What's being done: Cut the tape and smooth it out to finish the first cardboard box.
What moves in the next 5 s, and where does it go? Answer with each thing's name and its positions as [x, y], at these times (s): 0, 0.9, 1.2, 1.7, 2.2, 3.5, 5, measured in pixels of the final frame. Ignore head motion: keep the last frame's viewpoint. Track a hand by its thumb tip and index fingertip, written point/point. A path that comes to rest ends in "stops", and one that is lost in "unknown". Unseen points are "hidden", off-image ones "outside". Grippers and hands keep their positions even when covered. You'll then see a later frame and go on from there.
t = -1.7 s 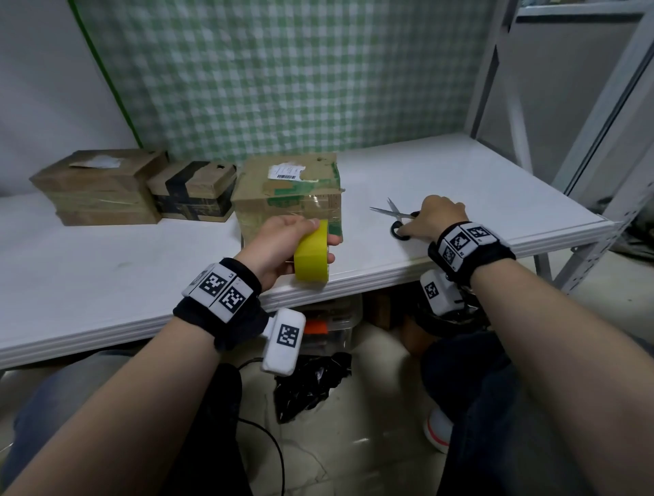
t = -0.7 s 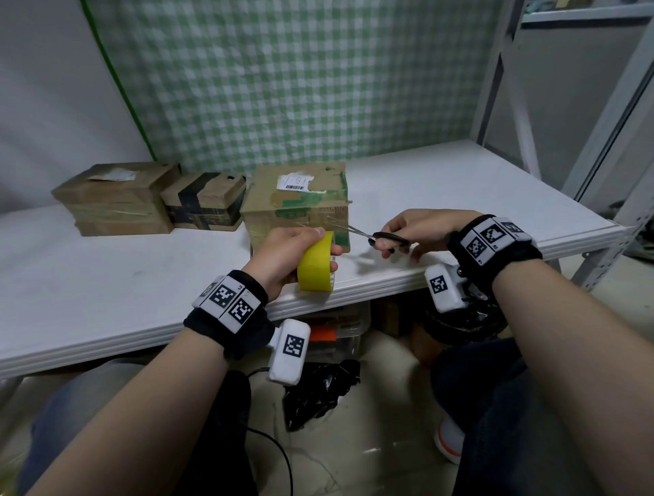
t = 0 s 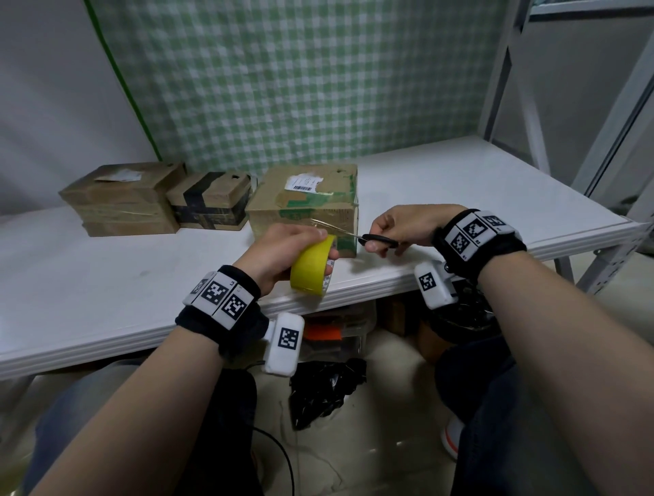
yellow tape roll: [313, 265] [301, 278] [302, 270] [300, 272] [306, 248] [320, 253] [324, 267]
black-handled scissors: [360, 237] [389, 187] [394, 224] [388, 224] [382, 224] stops
left hand: [326, 233]/[327, 240] [315, 243]/[318, 245] [313, 236]/[317, 238] [310, 238]/[315, 240] [306, 220]/[306, 211] [337, 230]/[332, 217] [338, 230]/[344, 243]
right hand: [364, 249]/[373, 249] [375, 201]/[384, 193] [394, 223]/[423, 229] [320, 233]/[319, 187] [335, 219]/[325, 180] [330, 198]/[334, 199] [351, 136]/[356, 141]

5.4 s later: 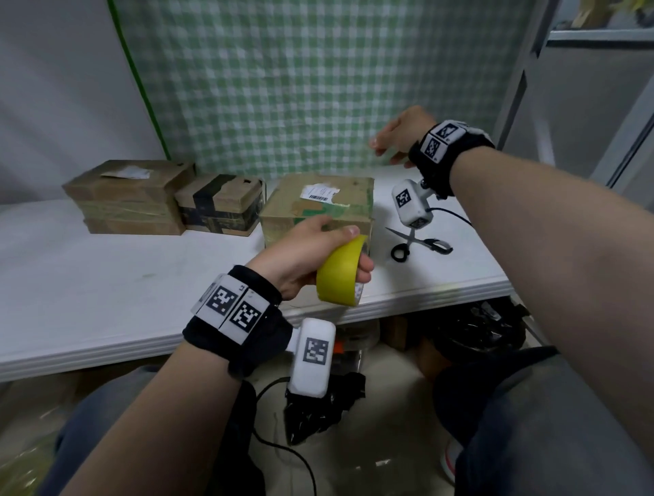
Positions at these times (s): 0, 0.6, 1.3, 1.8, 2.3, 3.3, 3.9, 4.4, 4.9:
yellow tape roll: [341, 272] [347, 266] [350, 268] [351, 270] [350, 270] [372, 182] [352, 137] [342, 136] [355, 174]
cardboard box with green tape and white label: [318, 213] [318, 213] [318, 213] [318, 213] [318, 213] [315, 194] [311, 211] stops
left hand: [356, 228]/[343, 227] [358, 225]/[339, 212] [360, 232]/[340, 211] [366, 238]/[345, 205] [360, 239]/[338, 207] [286, 189]/[279, 175] [327, 185]/[317, 173] [317, 179]/[311, 169] [317, 178]/[311, 168]
right hand: [369, 141]/[378, 144] [358, 164]/[368, 168] [348, 167]/[356, 160] [338, 204]/[351, 175] [355, 184]/[362, 165] [399, 161]/[377, 189] [357, 134]/[342, 158] [343, 104]/[328, 140] [346, 116]/[347, 157]

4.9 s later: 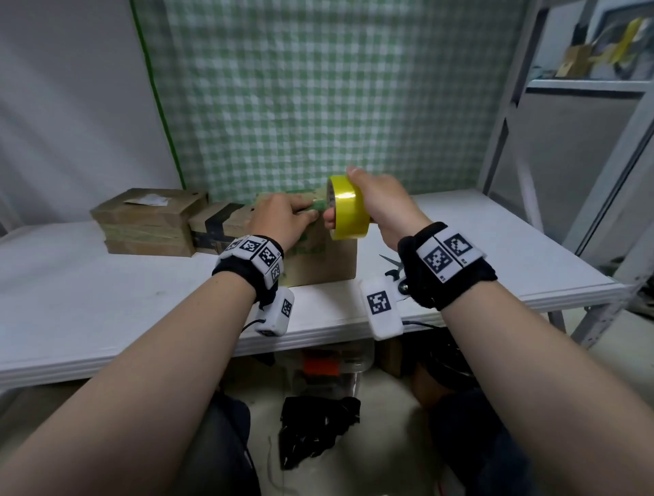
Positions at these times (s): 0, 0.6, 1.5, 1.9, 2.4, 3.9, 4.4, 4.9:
yellow tape roll: [347, 207] [350, 246] [347, 220] [343, 203] [341, 211] [345, 264] [344, 248] [360, 174]
cardboard box with green tape and white label: [311, 239] [309, 237] [313, 229] [319, 262] [315, 256] [308, 246] [307, 240] [323, 232]
left hand: [316, 209]/[311, 200] [317, 210]/[312, 200] [283, 221]/[281, 210] [302, 229]/[285, 226] [336, 252]/[311, 233] [316, 246]/[311, 228] [287, 250]/[268, 242] [297, 224]/[281, 193]
right hand: [340, 160]/[341, 193] [350, 219]/[348, 238] [360, 185]/[346, 212] [346, 207]/[344, 213] [348, 194]/[337, 207] [341, 236]/[351, 255] [347, 213]/[340, 228] [358, 182]/[354, 186]

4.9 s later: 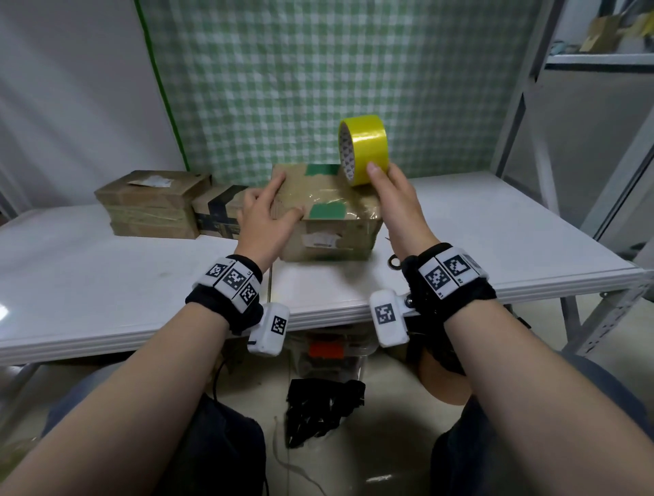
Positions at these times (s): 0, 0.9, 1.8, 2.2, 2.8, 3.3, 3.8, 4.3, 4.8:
yellow tape roll: [364, 149] [354, 160] [364, 197] [364, 213] [356, 157] [363, 176] [364, 190] [360, 197] [363, 223]
cardboard box with green tape and white label: [326, 212] [322, 222] [324, 223] [323, 222] [319, 213] [332, 243] [331, 238] [327, 234] [324, 232]
left hand: [299, 204]/[282, 172] [326, 199]/[312, 186] [326, 196]/[311, 182] [321, 199]/[310, 180] [283, 210]/[270, 182] [339, 245]/[321, 216] [340, 238]/[316, 216] [336, 234]/[319, 215] [332, 234]/[316, 213]
right hand: [362, 158]/[358, 164] [359, 139]/[358, 171] [359, 167]/[364, 195] [355, 183]/[372, 204] [377, 151]/[356, 169] [364, 185]/[360, 194] [368, 182]/[362, 205] [363, 171]/[373, 205] [362, 186]/[369, 205]

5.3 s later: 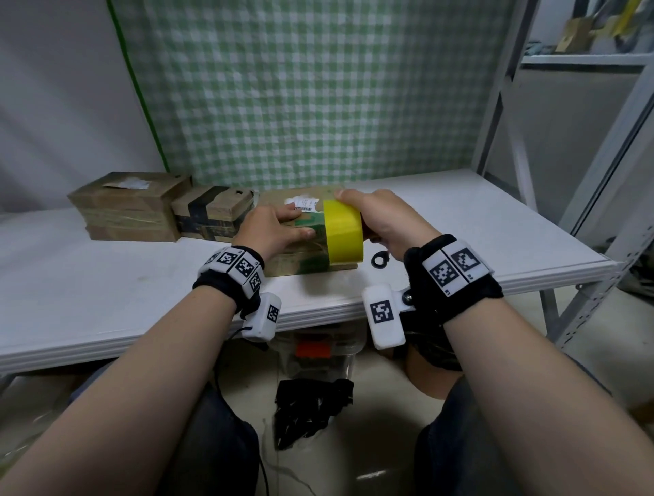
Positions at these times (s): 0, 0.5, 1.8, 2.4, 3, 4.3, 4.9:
yellow tape roll: [343, 231] [335, 270] [296, 269] [307, 281] [312, 289] stops
black-handled scissors: [382, 257] [382, 257] [382, 257] [382, 257] [382, 257] [387, 250] [387, 225]
left hand: [312, 233]/[299, 211] [313, 234]/[301, 212] [312, 238]/[311, 243] [324, 239]/[326, 255] [326, 248]/[333, 266] stops
right hand: [332, 188]/[345, 210] [328, 241]/[337, 260] [327, 217]/[321, 223] [318, 232]/[317, 215] [325, 230]/[322, 213] [379, 248]/[413, 246] [385, 230]/[390, 241]

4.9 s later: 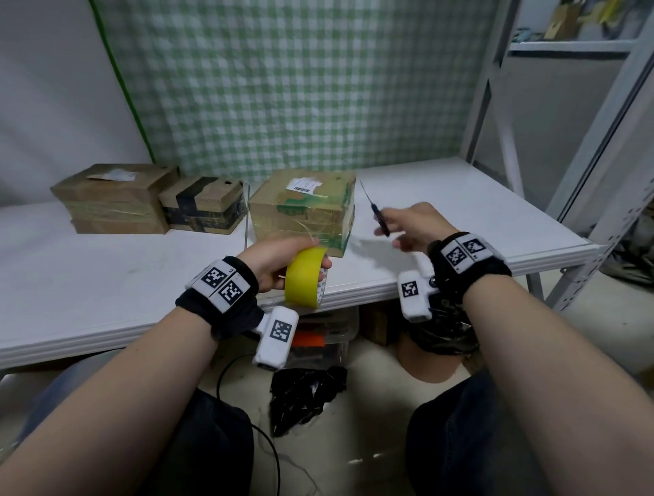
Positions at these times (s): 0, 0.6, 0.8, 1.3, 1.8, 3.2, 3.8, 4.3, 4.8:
yellow tape roll: [306, 277] [306, 277] [306, 277] [306, 278] [300, 282] [285, 252] [289, 251] [302, 239] [303, 237]
black-handled scissors: [375, 211] [380, 249] [365, 248] [349, 242] [354, 252] [386, 240] [380, 246] [375, 252] [375, 252]
left hand: [318, 240]/[326, 256] [320, 239]/[323, 251] [320, 240]/[323, 250] [319, 241]/[324, 251] [318, 247]/[320, 260] [289, 221]/[294, 222] [293, 220]/[296, 219] [304, 220]/[308, 199] [304, 221]/[309, 198]
right hand: [375, 218]/[380, 228] [374, 258]/[387, 270] [357, 256]/[374, 270] [342, 254]/[366, 259] [353, 275]/[365, 265] [381, 231]/[403, 237] [328, 235]/[334, 192] [317, 206]/[319, 208] [316, 198]/[317, 202]

